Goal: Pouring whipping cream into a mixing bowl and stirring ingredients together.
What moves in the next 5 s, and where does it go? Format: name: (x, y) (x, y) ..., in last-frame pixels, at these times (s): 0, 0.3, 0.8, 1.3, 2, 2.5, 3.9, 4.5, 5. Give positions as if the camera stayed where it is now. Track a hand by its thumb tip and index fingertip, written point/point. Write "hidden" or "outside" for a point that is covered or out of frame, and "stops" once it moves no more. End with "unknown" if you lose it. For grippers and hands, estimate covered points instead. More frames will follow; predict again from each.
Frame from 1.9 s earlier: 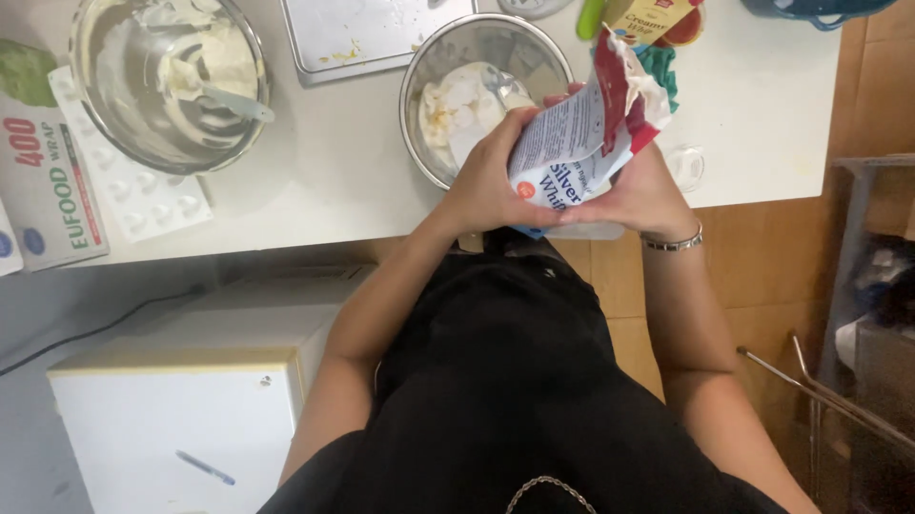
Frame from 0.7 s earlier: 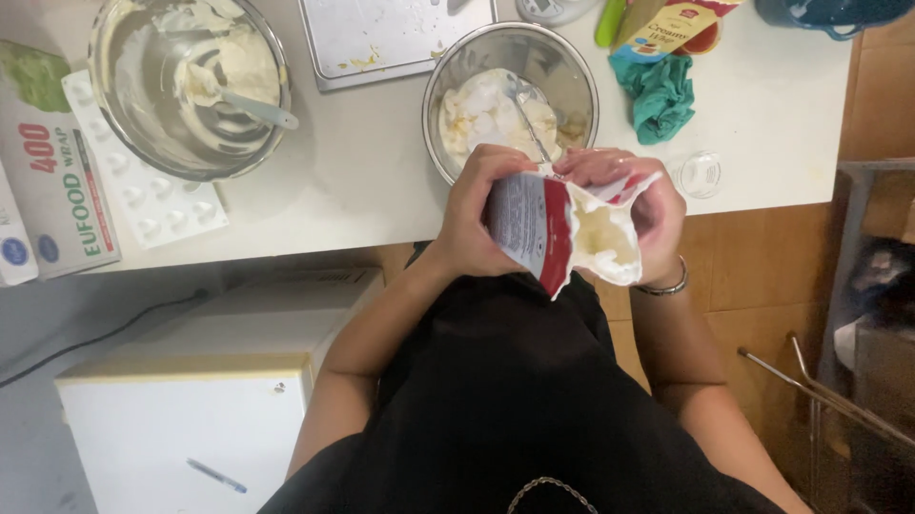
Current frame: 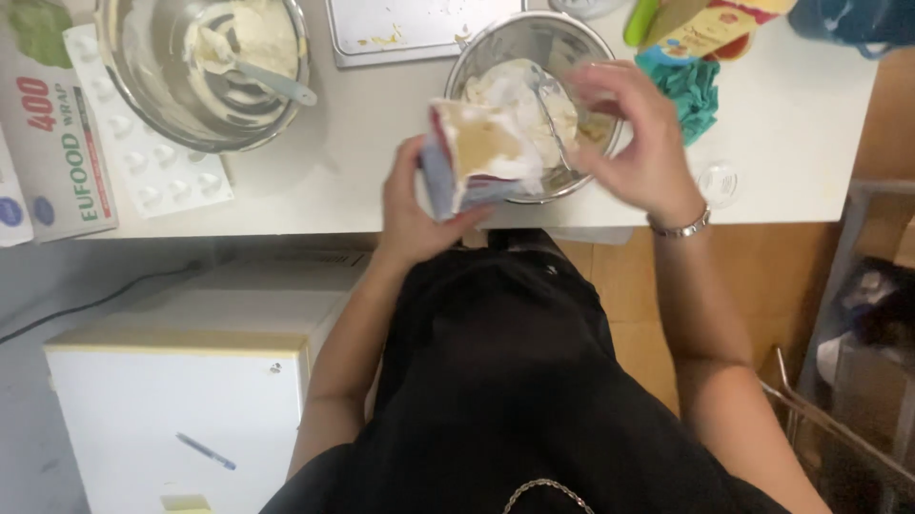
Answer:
white and red Silver Whip carton: (479, 160) (414, 165) (416, 174) (461, 159) (482, 170) (485, 161) (495, 171) (459, 155) (463, 163)
long metal spoon: (555, 131) (554, 108) (590, 80) (667, 94) (570, 196) (609, 218) (534, 208) (615, 232) (629, 276)
left hand: (490, 209)/(439, 139) (432, 184)/(379, 139) (431, 189)/(380, 144) (448, 176)/(410, 138) (466, 185)/(435, 149) (470, 177)/(432, 141) (483, 189)/(438, 157) (454, 163)/(418, 149) (450, 169)/(417, 155)
right hand: (558, 162)/(579, 90) (569, 145)/(572, 147) (585, 89)/(591, 87) (737, 100)/(752, 91) (637, 190)/(637, 195) (681, 233)/(679, 229) (578, 203)/(577, 209) (716, 231)/(716, 222) (695, 353)/(708, 311)

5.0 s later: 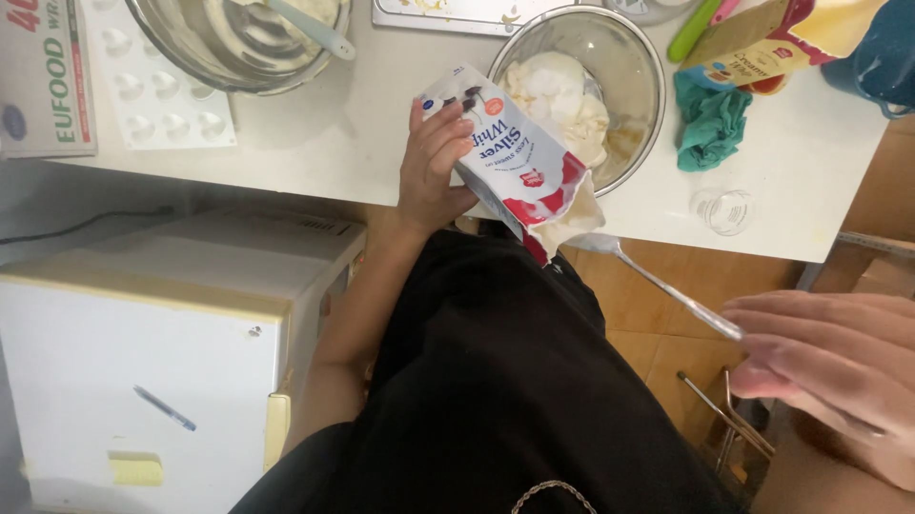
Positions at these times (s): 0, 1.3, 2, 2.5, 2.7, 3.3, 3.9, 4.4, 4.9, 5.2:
white and red Silver Whip carton: (508, 160) (531, 181) (515, 189) (534, 162) (548, 174) (554, 202) (563, 207) (548, 215) (528, 193) (518, 182)
long metal spoon: (701, 310) (610, 269) (580, 285) (667, 232) (591, 229) (630, 275) (677, 296) (637, 277) (582, 270) (654, 299)
left hand: (489, 163)/(466, 144) (512, 190)/(490, 148) (514, 187)/(479, 156) (528, 208)/(497, 129) (533, 211)/(510, 137) (530, 201)/(509, 152) (535, 211)/(519, 160) (529, 214)/(516, 165) (523, 201)/(490, 159) (520, 191)/(470, 148)
right hand: (733, 389)/(751, 350) (644, 331)/(652, 298) (604, 348)/(619, 315) (705, 347)/(711, 285) (619, 298)/(625, 258) (652, 346)/(660, 306) (720, 385)/(697, 343) (671, 353)/(658, 304) (596, 316)/(608, 286) (635, 270)/(653, 270)

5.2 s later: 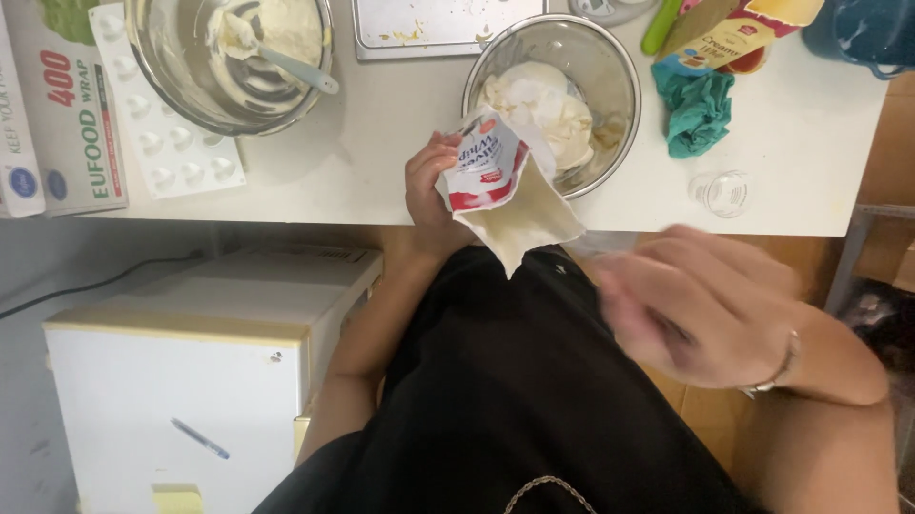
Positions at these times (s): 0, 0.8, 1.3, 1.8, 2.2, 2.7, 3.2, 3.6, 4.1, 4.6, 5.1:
white and red Silver Whip carton: (503, 186) (468, 187) (708, 149) (907, 76) (863, 88) (870, 84) (887, 81) (869, 89) (857, 92) (860, 82) (842, 88)
long metal spoon: (615, 278) outside (905, 35) hidden hidden hidden hidden hidden hidden hidden hidden
left hand: (508, 195)/(452, 159) (492, 212)/(439, 168) (666, 195)/(651, 121) (824, 135)/(855, 53) (789, 131)/(836, 60) (809, 118)/(817, 90) (836, 105)/(853, 86) (816, 107)/(807, 84) (824, 101)/(834, 89) (827, 84)/(815, 83) (817, 81)/(799, 88)
right hand: (595, 252)/(609, 250) outside outside (852, 151)/(904, 113) (796, 136)/(852, 105) (804, 127)/(844, 113) (810, 128)/(844, 119) (812, 117)/(847, 120) (800, 116)/(817, 120) (828, 96)/(824, 93) (826, 95)/(820, 93)

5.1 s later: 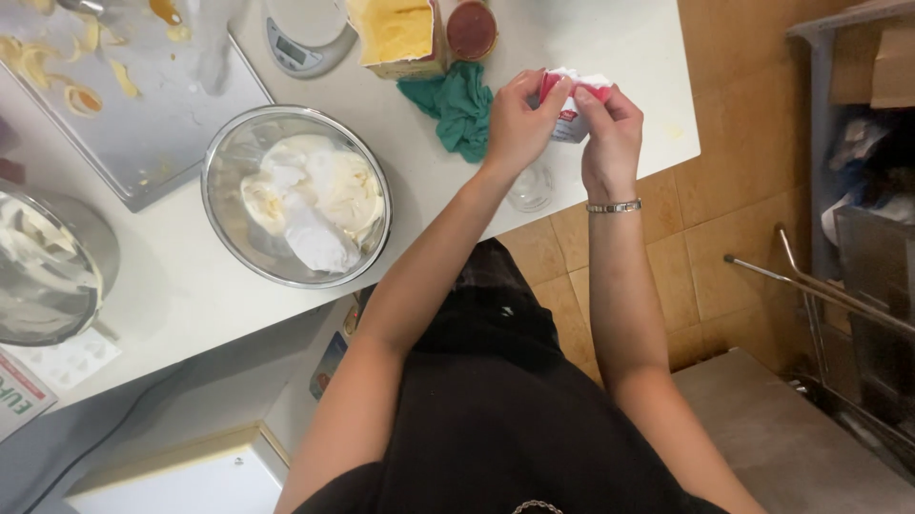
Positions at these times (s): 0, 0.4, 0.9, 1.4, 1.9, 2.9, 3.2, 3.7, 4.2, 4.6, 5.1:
white and red Silver Whip carton: (572, 103) (574, 114) (582, 114) (585, 114) (575, 106) (574, 128) (604, 114) (606, 101) (608, 96) (596, 82) (596, 82)
yellow Creamy Whip carton: (400, 37) (400, 37) (400, 37) (400, 37) (400, 37) (400, 37) (423, 87) (410, 107) (479, 154) (516, 134) (518, 152)
left hand: (567, 81)/(560, 86) (569, 92)/(561, 91) (582, 82)/(568, 97) (576, 87)/(567, 94) (569, 81)/(565, 88) (456, 135)/(446, 123) (429, 119)/(380, 41) (419, 126)/(388, 82) (467, 179)/(455, 127) (505, 167)/(493, 112) (498, 188)/(493, 153)
right hand: (584, 90)/(578, 90) (586, 95)/(585, 101) (591, 100)/(587, 97) (591, 98)/(588, 93) (583, 84)/(578, 90) (564, 161)/(595, 106) (583, 138)/(610, 96) (564, 175)/(585, 163) (561, 99)/(645, 81) (550, 182)/(585, 154) (505, 178)/(529, 123)

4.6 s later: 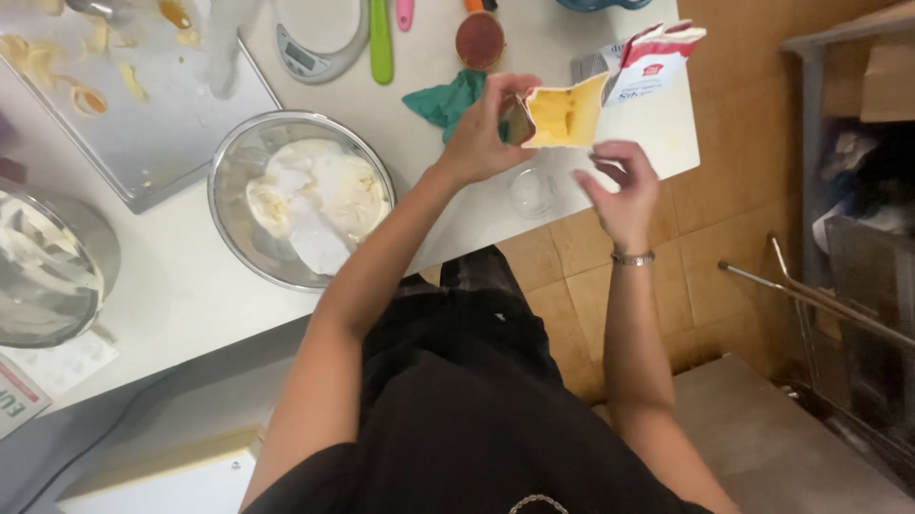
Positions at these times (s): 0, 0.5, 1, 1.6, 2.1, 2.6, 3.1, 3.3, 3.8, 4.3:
yellow Creamy Whip carton: (555, 114) (556, 133) (551, 137) (544, 135) (552, 139) (546, 133) (546, 133) (545, 133) (540, 133) (549, 131)
left hand: (536, 151)/(527, 95) (530, 172)/(527, 136) (528, 176)/(528, 146) (518, 157)/(517, 148) (516, 154)/(540, 124) (519, 127)/(510, 115) (522, 164)/(521, 148) (521, 157)/(519, 146) (530, 166)/(532, 127) (531, 156)/(536, 140)
right hand: (577, 169)/(612, 141) (535, 164)/(561, 106) (536, 177)/(555, 133) (548, 161)/(565, 157) (553, 171)/(558, 131) (535, 166)/(551, 143) (540, 176)/(549, 138) (546, 163)/(556, 143) (536, 157)/(568, 130) (542, 155)/(554, 140)

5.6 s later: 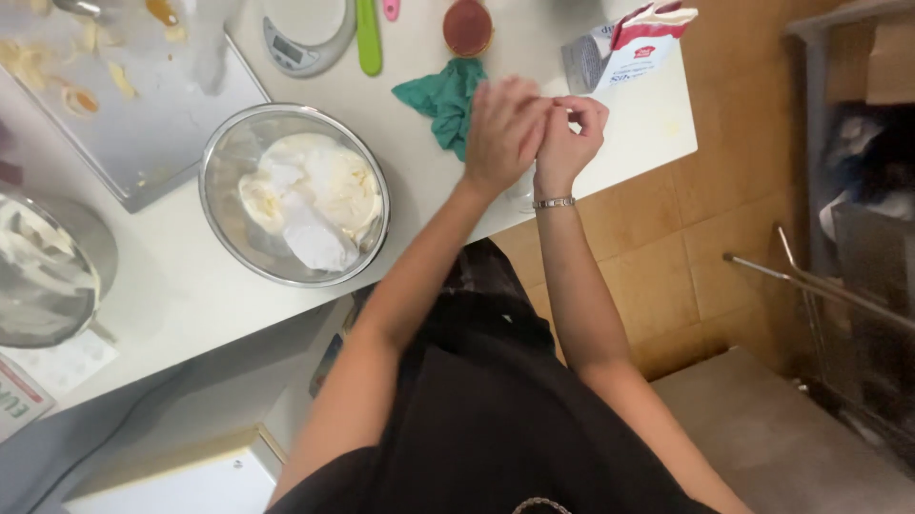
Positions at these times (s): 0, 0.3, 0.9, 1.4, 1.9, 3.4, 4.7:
white and red Silver Whip carton: (626, 51) (626, 51) (616, 74) (626, 99) (648, 88) (285, 366) (255, 508)
yellow Creamy Whip carton: (555, 120) (548, 133) (566, 119) (607, 91) (597, 74) (236, 476) outside
left hand: (533, 127)/(541, 98) (528, 165)/(543, 109) (549, 128)/(557, 91) (588, 83)/(590, 70) (596, 94)/(587, 44) (285, 451)/(224, 461) outside
right hand: (558, 107)/(562, 105) (576, 119)/(586, 104) (616, 117)/(629, 35) (618, 125)/(627, 68) (621, 100)/(672, 52) (328, 331)/(274, 263) (297, 464)/(230, 474)

